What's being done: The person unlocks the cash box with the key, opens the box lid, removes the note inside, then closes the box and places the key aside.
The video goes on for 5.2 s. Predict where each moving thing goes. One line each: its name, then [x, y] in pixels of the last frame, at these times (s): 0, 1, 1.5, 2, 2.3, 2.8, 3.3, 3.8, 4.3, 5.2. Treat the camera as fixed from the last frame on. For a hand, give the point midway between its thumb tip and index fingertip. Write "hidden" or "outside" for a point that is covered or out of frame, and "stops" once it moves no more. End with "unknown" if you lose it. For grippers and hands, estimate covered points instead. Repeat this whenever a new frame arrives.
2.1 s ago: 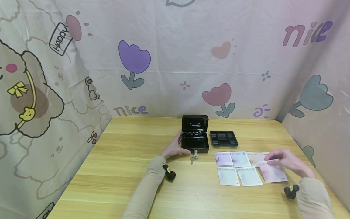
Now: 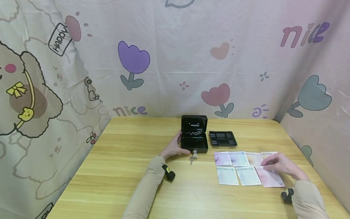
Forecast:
black coin tray: [223, 139] [223, 139] [223, 139] [222, 139] [222, 139] [223, 139] [223, 139] [224, 137] [224, 137] [209, 138]
right hand: [263, 169] [246, 150] [228, 141] [221, 139] [219, 140] [219, 142] [219, 141] [223, 139] [221, 139] [206, 140]

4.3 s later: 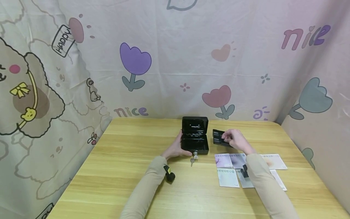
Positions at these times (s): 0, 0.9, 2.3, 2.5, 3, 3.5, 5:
black coin tray: [225, 139] [209, 139] [194, 143] [194, 143] [192, 145] stops
left hand: [183, 142] [183, 142] [186, 142] [185, 141] [184, 142] [181, 143] [169, 131]
right hand: [222, 141] [207, 142] [192, 144] [190, 144] [201, 131] [205, 127] [205, 131]

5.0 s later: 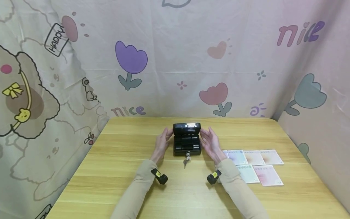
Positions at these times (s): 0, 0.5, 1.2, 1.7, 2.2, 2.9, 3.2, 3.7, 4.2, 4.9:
left hand: [167, 129] [167, 135] [170, 144] [174, 141] stops
right hand: [203, 129] [202, 134] [199, 141] [199, 147] [192, 160] [188, 160] stops

